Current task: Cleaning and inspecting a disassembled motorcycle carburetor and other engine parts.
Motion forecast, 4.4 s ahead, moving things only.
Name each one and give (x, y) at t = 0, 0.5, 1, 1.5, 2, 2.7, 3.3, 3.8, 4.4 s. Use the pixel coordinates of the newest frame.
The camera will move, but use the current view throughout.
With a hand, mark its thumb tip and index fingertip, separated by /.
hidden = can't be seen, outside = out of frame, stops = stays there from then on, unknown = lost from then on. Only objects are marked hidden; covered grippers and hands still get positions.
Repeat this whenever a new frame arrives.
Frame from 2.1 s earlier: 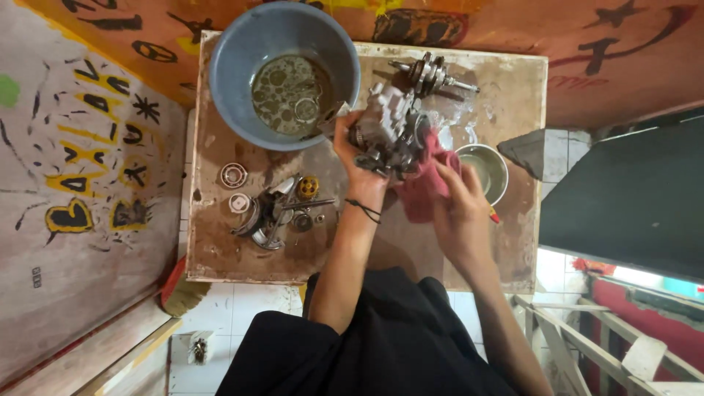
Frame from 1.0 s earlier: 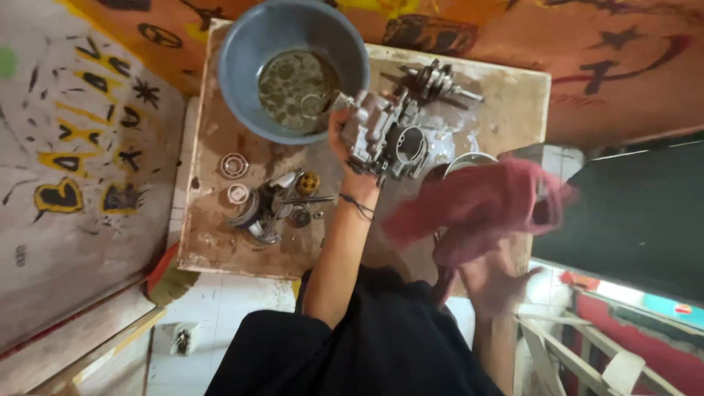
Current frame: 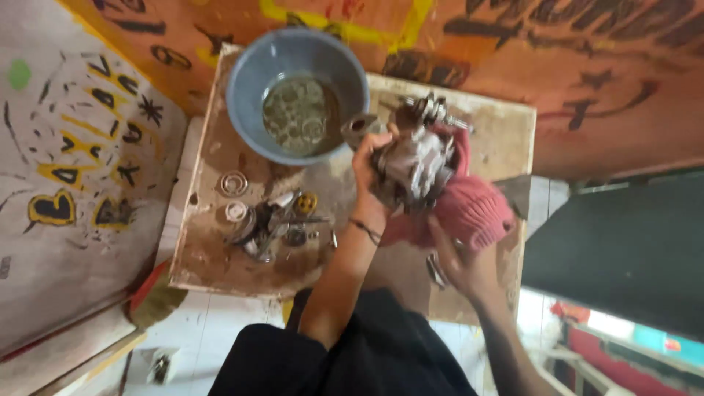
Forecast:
metal carburetor: (409, 165) (414, 177) (419, 179) (404, 172) (425, 176) (425, 157) (413, 185) (426, 207) (408, 147)
pinkish-red cloth rag: (468, 209) (452, 239) (474, 228) (493, 219) (494, 211) (532, 203) (447, 250) (498, 227) (460, 211)
left hand: (381, 130)/(394, 122) (394, 143)/(400, 137) (402, 138)/(413, 138) (382, 132)/(392, 130) (408, 131)/(420, 130) (400, 126)/(422, 127) (378, 161)/(379, 148) (402, 172)/(409, 165) (366, 127)/(386, 116)
right hand: (434, 221)/(436, 205) (480, 212)/(453, 194) (437, 237)/(432, 212) (479, 242)/(483, 219) (442, 233)/(452, 204) (559, 253)/(536, 198) (519, 258)/(459, 206) (502, 243)/(478, 205) (509, 222)/(470, 190)

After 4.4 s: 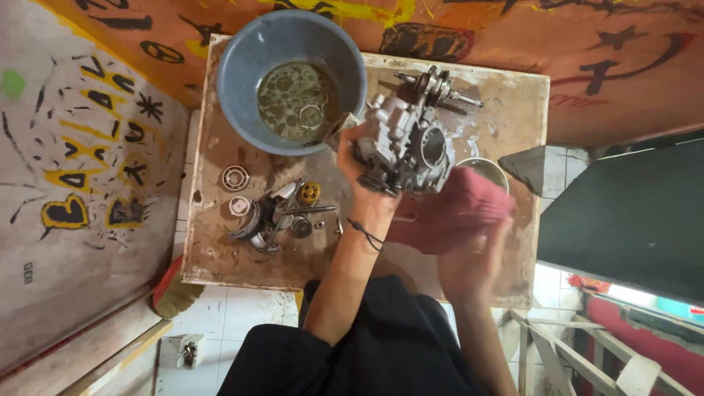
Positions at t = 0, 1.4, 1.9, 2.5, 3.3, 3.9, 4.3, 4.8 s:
metal carburetor: (403, 145) (440, 193) (452, 175) (396, 110) (420, 132) (420, 147) (416, 161) (427, 172)
pinkish-red cloth rag: (460, 211) (398, 223) (530, 158) (576, 239) (474, 192) (513, 215) (520, 246) (501, 219)
left hand: (357, 127)/(376, 114) (441, 154)/(451, 160) (454, 162)/(452, 146) (336, 116)/(383, 89) (377, 159)/(389, 117) (366, 160)/(400, 120) (370, 163)/(406, 124) (379, 174)/(410, 125)
right hand: (512, 222)/(471, 187) (470, 188)/(451, 173) (511, 156)/(500, 144) (527, 259)/(509, 214) (430, 229)/(446, 201) (561, 251)/(537, 192) (483, 267)/(492, 232) (487, 221)/(495, 195)

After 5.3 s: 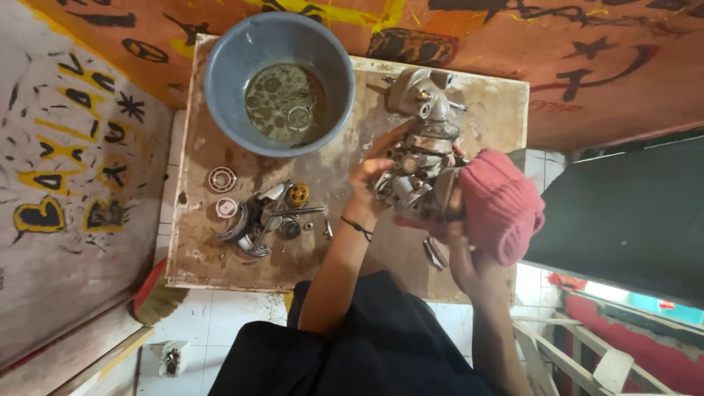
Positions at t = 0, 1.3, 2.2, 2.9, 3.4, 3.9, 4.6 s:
metal carburetor: (424, 165) (412, 133) (409, 114) (404, 119) (397, 120) (407, 125) (416, 127)
pinkish-red cloth rag: (497, 204) (462, 220) (428, 197) (445, 176) (453, 186) (446, 190) (475, 172)
left hand: (385, 164)/(414, 123) (359, 144)/(383, 134) (398, 150)/(383, 130) (363, 136)/(386, 123) (354, 134)/(378, 115) (346, 134)/(390, 106) (375, 144)/(395, 112)
right hand: (453, 221)/(471, 190) (492, 235)/(472, 234) (395, 224)/(403, 201) (416, 200)/(426, 176) (427, 198)/(431, 180) (434, 213)/(443, 180) (483, 168)/(451, 195)

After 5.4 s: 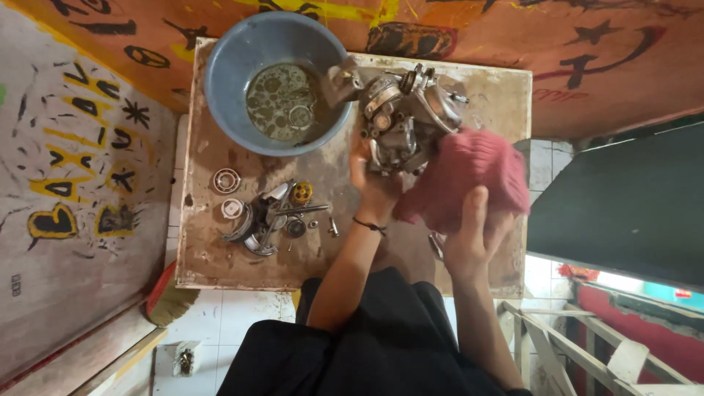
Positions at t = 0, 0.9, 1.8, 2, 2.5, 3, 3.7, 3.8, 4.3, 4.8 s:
metal carburetor: (405, 121) (411, 119) (415, 132) (415, 133) (422, 138) (398, 160) (394, 144) (390, 138) (406, 140) (444, 153)
pinkish-red cloth rag: (471, 181) (448, 192) (492, 199) (559, 157) (546, 137) (603, 178) (450, 198) (447, 196) (471, 127) (491, 147)
left hand: (371, 151)/(373, 122) (385, 142)/(369, 104) (401, 161)/(388, 110) (413, 165)/(386, 109) (413, 170)/(395, 111) (359, 176)/(400, 122) (349, 141)/(410, 119) (354, 134)/(417, 113) (350, 142)/(393, 120) (382, 137)/(410, 134)
right hand: (480, 186)/(481, 157) (472, 195)/(470, 166) (504, 212)/(506, 185) (536, 175)/(537, 152) (636, 159)/(601, 114) (618, 165)/(549, 109) (414, 197)/(427, 173) (442, 197)/(445, 171) (466, 153)/(444, 114) (508, 155)/(471, 133)

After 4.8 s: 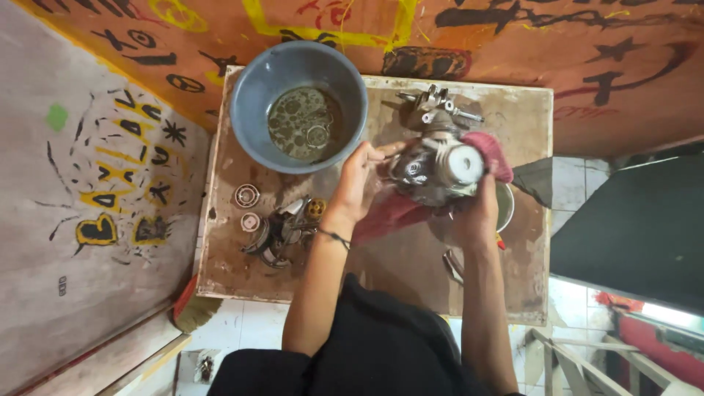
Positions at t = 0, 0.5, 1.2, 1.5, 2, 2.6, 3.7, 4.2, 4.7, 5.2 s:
metal carburetor: (438, 165) (389, 207) (385, 179) (384, 185) (386, 132) (418, 147) (418, 141) (398, 140) (403, 158) hidden
pinkish-red cloth rag: (484, 160) (463, 186) (440, 221) (432, 218) (428, 206) (440, 135) (452, 159) (438, 145) (497, 178) (448, 134)
left hand: (376, 149)/(406, 146) (350, 196)/(381, 192) (346, 171)/(379, 146) (349, 174)/(373, 156) (364, 124)/(366, 110) (426, 161)/(407, 129) (428, 156)/(414, 143) (428, 157)/(407, 135) (424, 155)/(413, 136) (427, 167)/(430, 154)
right hand: (501, 168)/(465, 146) (505, 170)/(454, 161) (483, 222)/(458, 196) (482, 225)/(444, 186) (452, 232)/(445, 195) (423, 147)/(426, 111) (428, 172)/(426, 175) (441, 167)/(440, 185) (605, 189)/(536, 128) (417, 169)/(423, 151)

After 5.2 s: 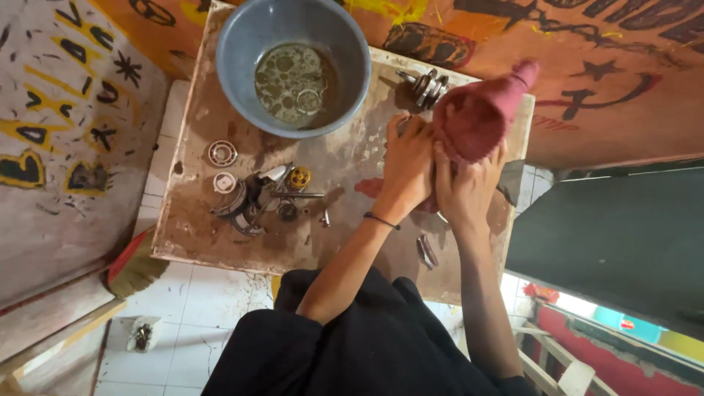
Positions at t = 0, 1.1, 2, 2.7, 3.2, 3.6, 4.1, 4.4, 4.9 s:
metal carburetor: hidden (446, 140) (445, 130) (447, 134) (450, 140) (453, 156) (450, 180) (453, 184) (405, 170)
pinkish-red cloth rag: (475, 119) (497, 142) (462, 164) (471, 168) (499, 164) (511, 163) (423, 225) (400, 216) (473, 187)
left hand: (441, 151)/(445, 138) (446, 162)/(434, 125) (423, 150)/(427, 129) (445, 149)/(437, 133) (461, 161)/(451, 129) (466, 181)/(456, 138) (447, 194)/(460, 135) (453, 170)/(439, 109) (403, 184)/(403, 166)
right hand: (436, 151)/(446, 133) (471, 150)/(493, 121) (441, 178)/(445, 160) (445, 173)/(449, 157) (469, 157)/(471, 145) (492, 163)/(506, 148) (497, 174)/(450, 157) (483, 188)/(447, 167) (426, 211)/(464, 170)

